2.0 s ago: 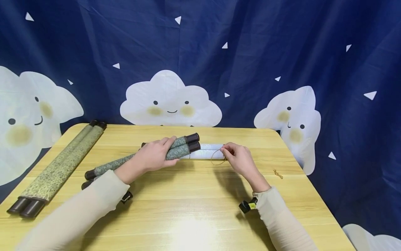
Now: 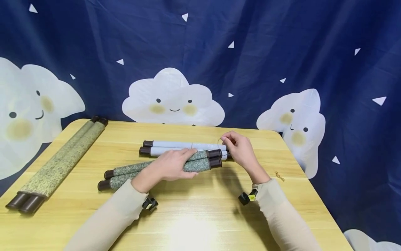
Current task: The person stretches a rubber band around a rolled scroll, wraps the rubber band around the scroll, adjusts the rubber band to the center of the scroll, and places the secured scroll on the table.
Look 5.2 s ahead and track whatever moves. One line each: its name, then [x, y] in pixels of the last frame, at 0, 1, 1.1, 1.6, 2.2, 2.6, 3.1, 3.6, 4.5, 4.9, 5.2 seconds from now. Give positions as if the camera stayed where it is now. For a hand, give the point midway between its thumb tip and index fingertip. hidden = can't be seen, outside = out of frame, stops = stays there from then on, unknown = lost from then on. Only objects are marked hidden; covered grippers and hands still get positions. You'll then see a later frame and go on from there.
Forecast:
tan rubber band: [221, 145] [204, 157] [205, 158] [212, 158] [211, 165] [202, 155] [204, 164] [196, 171] [191, 174] [198, 166] [208, 160]
left hand: [197, 161] [193, 156] [194, 158] [199, 166] [202, 171] [196, 155] [197, 155] [191, 148] [192, 150] [191, 147] [195, 151]
right hand: [221, 139] [195, 174] [194, 174] [208, 141] [201, 148] [200, 166] [205, 181] [195, 199] [184, 203] [208, 175] [218, 153]

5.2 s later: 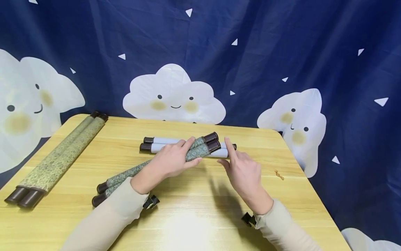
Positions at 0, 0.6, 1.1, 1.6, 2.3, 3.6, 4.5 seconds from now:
dark green patterned scroll: [160, 167] [164, 165] [166, 164] [166, 163] [164, 162] [169, 175] [164, 178]
tan rubber band: [210, 157] [214, 152] [214, 159] [211, 163] [210, 159] [209, 167] hidden
left hand: [197, 148] [201, 155] [204, 161] [204, 166] [201, 162] [209, 168] [213, 170]
right hand: [220, 150] [215, 155] [210, 163] [208, 169] [220, 149] [218, 152] [215, 159]

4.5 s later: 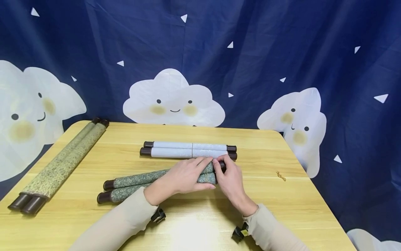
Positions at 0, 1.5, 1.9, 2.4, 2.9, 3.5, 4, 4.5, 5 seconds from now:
dark green patterned scroll: [164, 182] [166, 179] [168, 178] [173, 177] [168, 178] [174, 174] [172, 174] [170, 174] [173, 173]
tan rubber band: hidden [207, 175] [205, 172] [207, 171] [206, 170] [205, 170] stops
left hand: [212, 173] [209, 172] [206, 172] [203, 170] [209, 172] [203, 169] stops
right hand: [214, 161] [215, 161] [217, 160] [220, 158] [216, 160] [221, 157] [217, 159] [217, 160] [221, 158]

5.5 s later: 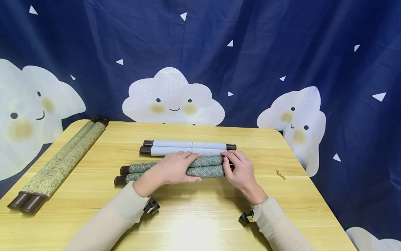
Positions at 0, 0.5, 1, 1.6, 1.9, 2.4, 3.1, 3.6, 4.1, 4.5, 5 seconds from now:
tan rubber band: [201, 167] [199, 169] [198, 167] [197, 169] [198, 169] [197, 165] [193, 166] stops

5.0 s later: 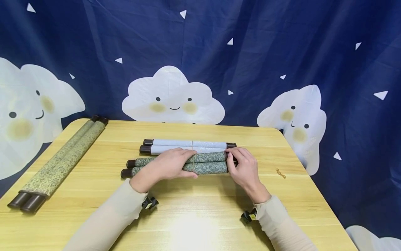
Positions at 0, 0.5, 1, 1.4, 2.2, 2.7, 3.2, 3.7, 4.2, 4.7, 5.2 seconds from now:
left hand: [195, 164] [192, 164] [197, 163] [196, 163] [192, 163] [195, 163] [194, 163] [188, 162] [192, 162] [190, 162] [186, 162]

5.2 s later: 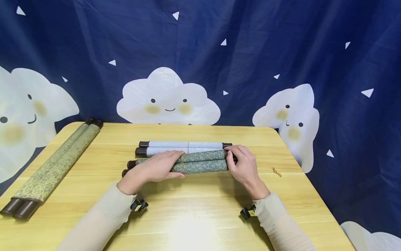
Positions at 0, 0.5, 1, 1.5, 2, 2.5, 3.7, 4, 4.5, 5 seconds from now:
right hand: [227, 150] [223, 150] [221, 151] [219, 161] [220, 161] [219, 164] [221, 163] [225, 160] [244, 162] [264, 166]

